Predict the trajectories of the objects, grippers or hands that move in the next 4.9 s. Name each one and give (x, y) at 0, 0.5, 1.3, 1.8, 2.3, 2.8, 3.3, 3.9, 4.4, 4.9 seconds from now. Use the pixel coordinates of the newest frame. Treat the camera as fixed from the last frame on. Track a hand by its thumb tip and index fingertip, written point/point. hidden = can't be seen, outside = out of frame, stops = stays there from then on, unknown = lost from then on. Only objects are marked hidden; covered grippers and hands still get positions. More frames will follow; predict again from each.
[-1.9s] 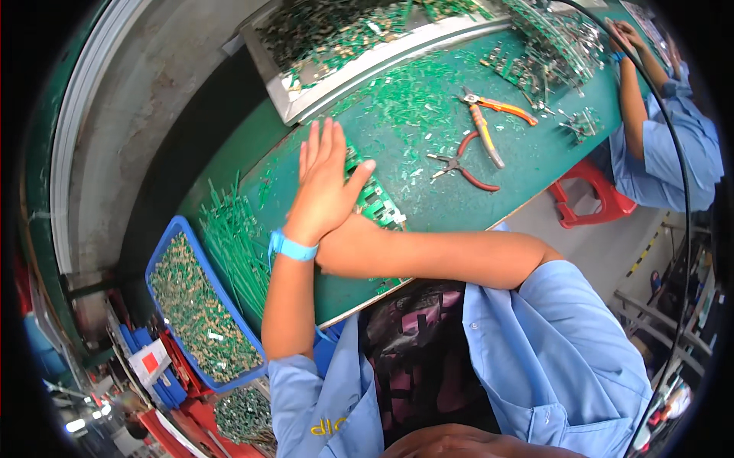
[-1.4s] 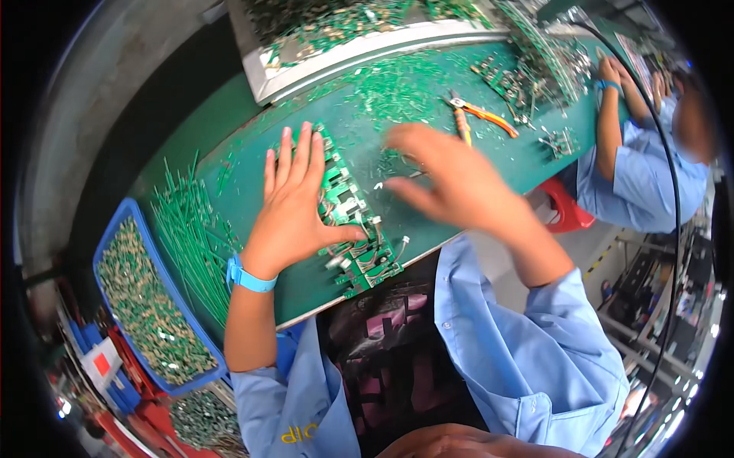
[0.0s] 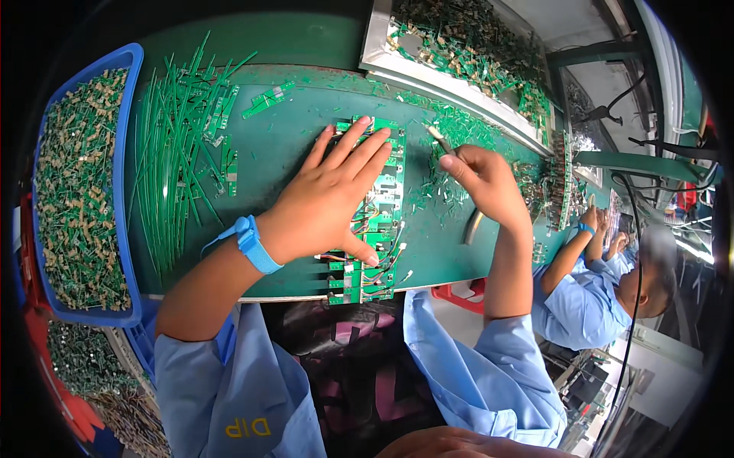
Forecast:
green circuit board panel with wired connectors: hidden hidden hidden (375, 214) (375, 214) (375, 216) (372, 214) (367, 200) stops
red-handled pliers: (452, 152) (446, 149) (435, 150) (441, 186) (428, 187) (429, 222) (428, 224) (420, 257) (436, 264) (416, 287)
right hand: (451, 157)/(456, 176) (438, 154)/(460, 176) (429, 158)/(457, 173) (434, 190)/(470, 201) (429, 192)/(467, 208) (423, 230)/(457, 238) (431, 233)/(465, 246) (419, 266)/(447, 276) (435, 275)/(458, 282) (424, 292)/(438, 299)

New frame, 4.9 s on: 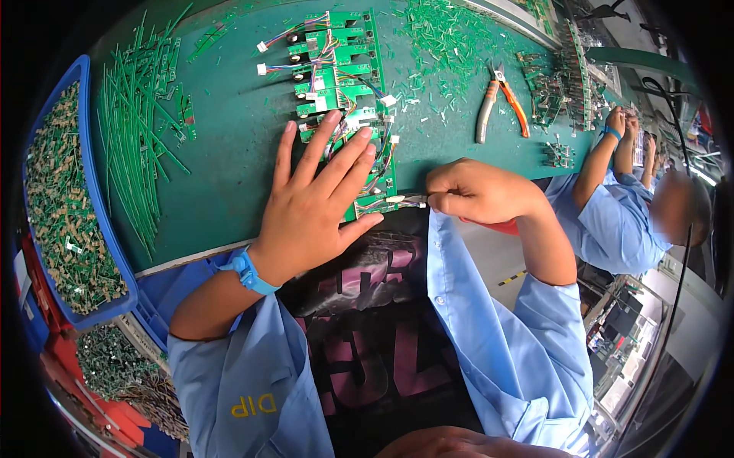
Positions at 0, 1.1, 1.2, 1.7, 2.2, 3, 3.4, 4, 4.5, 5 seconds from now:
green circuit board panel with wired connectors: (342, 110) (338, 106) (335, 106) (339, 120) (324, 120) (333, 118) stops
red-handled pliers: (427, 200) (456, 169) (460, 160) (461, 104) stops
long thin green circuit board edge strip: hidden (385, 106) (385, 106) (376, 103) (369, 84) outside outside outside outside outside
left hand: (375, 214)/(376, 150) (371, 210)/(374, 146) (374, 212)/(375, 144) (361, 156)/(351, 83) (323, 150)/(319, 85) outside (392, 6)/outside outside outside outside
right hand: (435, 204)/(454, 212) (461, 185)/(477, 192) (467, 169)/(482, 178) (375, 105)/(384, 111) (367, 81)/(372, 83) (403, 78)/(392, 72) (419, 49)/(396, 52) (427, 54)/(411, 52) (419, 69)/(402, 72) (431, 87)/(415, 89)

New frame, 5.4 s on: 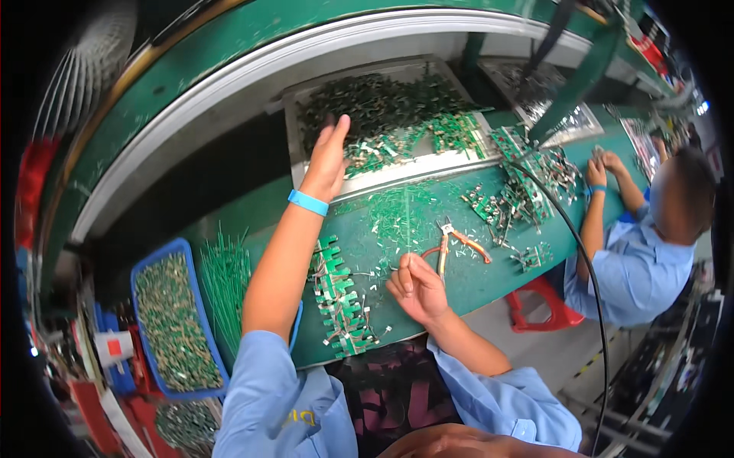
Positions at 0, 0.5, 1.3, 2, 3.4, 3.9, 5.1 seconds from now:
green circuit board panel with wired connectors: (339, 298) (339, 298) (345, 289) (357, 292) (355, 289) (354, 285) (356, 283)
orange-handled cutters: (455, 242) (455, 242) (465, 243) (374, 250) (366, 272) (387, 285) (384, 319)
long thin green circuit board edge strip: (408, 229) (229, 282) hidden hidden hidden hidden hidden
left hand: (352, 127)/(357, 122) (241, 292)/(233, 277) (366, 348)/(370, 306) (347, 286)/(338, 259) (366, 327)/(341, 283) (368, 334)/(341, 285) (376, 345)/(355, 298)
right hand: (409, 266)/(401, 270) (414, 271)/(411, 261) (462, 280)/(469, 240) (390, 254)/(376, 233) (374, 271)/(374, 259) (395, 284)/(392, 267) (400, 320)/(385, 304)

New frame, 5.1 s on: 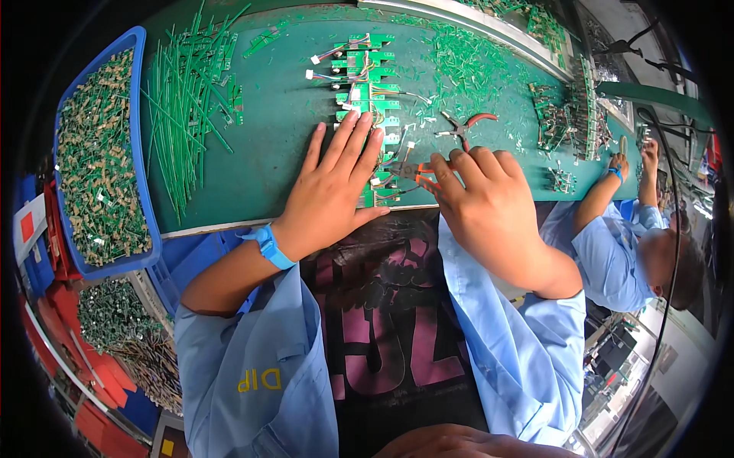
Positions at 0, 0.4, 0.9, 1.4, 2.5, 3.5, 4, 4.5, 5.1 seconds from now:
orange-handled cutters: (424, 175) (461, 164) (423, 217) (501, 173) (423, 175) (416, 173) (416, 172) (430, 152) (414, 137)
left hand: (382, 207)/(381, 134) (381, 204)/(381, 132) (378, 201)/(382, 128) (377, 200)/(379, 128) (378, 209)/(390, 146) (380, 215)/(383, 177) stops
right hand: (443, 183)/(435, 154) (469, 193)/(469, 165) (439, 215)/(437, 190) (496, 194)/(501, 177) (412, 208)/(407, 173) (423, 218)/(417, 177) (423, 221)/(414, 183) (427, 205)/(420, 166) (423, 191)/(412, 153)

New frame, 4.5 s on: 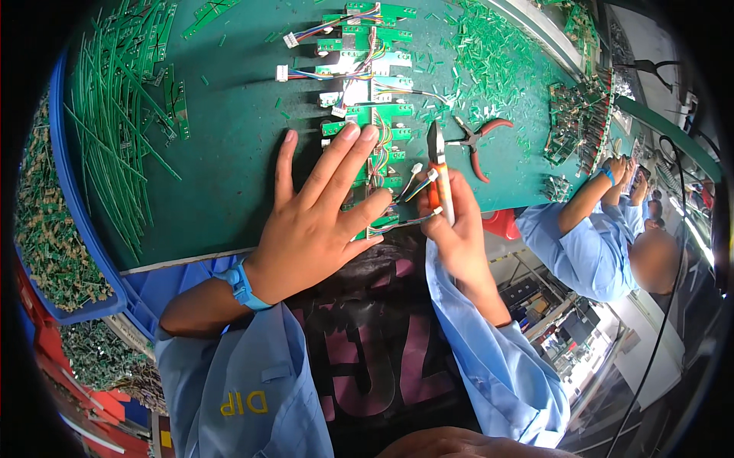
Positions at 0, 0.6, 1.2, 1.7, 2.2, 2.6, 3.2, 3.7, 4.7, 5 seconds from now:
green circuit board panel with wired connectors: (369, 117) (370, 116) (371, 117) (372, 121) (371, 120) (373, 120) (372, 125) (358, 137) (487, 125) (555, 175)
orange-handled cutters: (439, 175) (427, 161) (439, 142) (423, 133) (426, 116) (425, 117) (482, 130) (521, 142) stops
left hand: (366, 234)/(377, 201) (368, 234)/(377, 200) (372, 239)/(391, 185) (390, 188)/(381, 95) (387, 183)/(377, 91) (385, 182)/(378, 90) (363, 184)/(369, 98) (319, 249)/(340, 240) (446, 168)/(449, 73) (540, 199)/(559, 127)
right hand: (422, 221)/(417, 172) (420, 209)/(410, 159) (431, 192)/(416, 148) (424, 183)/(410, 131) (421, 168)/(409, 119) (415, 163)/(408, 115) (477, 167)/(485, 131) (387, 47)/outside (476, 165)/(478, 75) (530, 185)/(548, 135)

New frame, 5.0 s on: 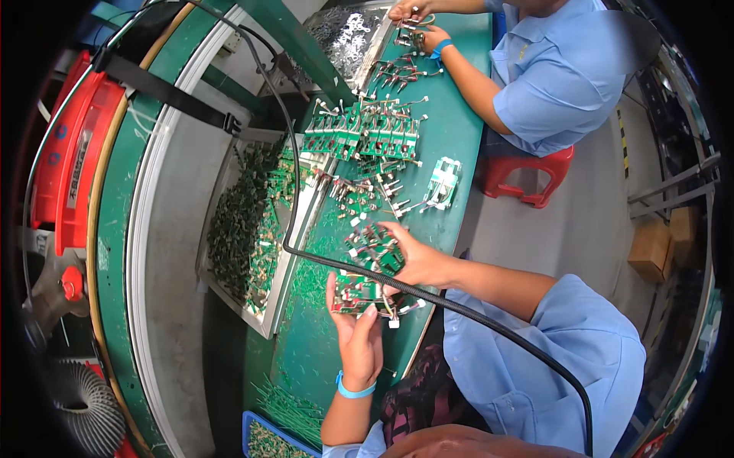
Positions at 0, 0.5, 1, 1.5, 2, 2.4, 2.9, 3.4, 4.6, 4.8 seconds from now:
green circuit board panel with wired connectors: (367, 275) (371, 70) (347, 125) (334, 117) (295, 137) (347, 161) (321, 204) hidden hidden hidden
large green circuit board panel with rows of components: (361, 135) (361, 135) (361, 135) (361, 135) (342, 131) (404, 83) (391, 150) (269, 342) (422, 169) (402, 198)
left hand: (373, 305)/(332, 274) (356, 70)/(367, 66) (349, 150)/(336, 127) (349, 140)/(322, 113) (317, 143)/(283, 122) (378, 131)/(341, 110) (357, 264)/(350, 233) (414, 439)/(417, 427) (397, 398)/(386, 375) (396, 373)/(390, 357)
right hand: (382, 291)/(371, 228) (375, 63)/(382, 52) (374, 129)/(358, 102) (361, 150)/(338, 84) (369, 150)/(348, 82) (427, 95)/(414, 53) (418, 151)/(358, 139) (308, 354)/(232, 353) (445, 165)/(413, 142) (405, 191)/(379, 195)

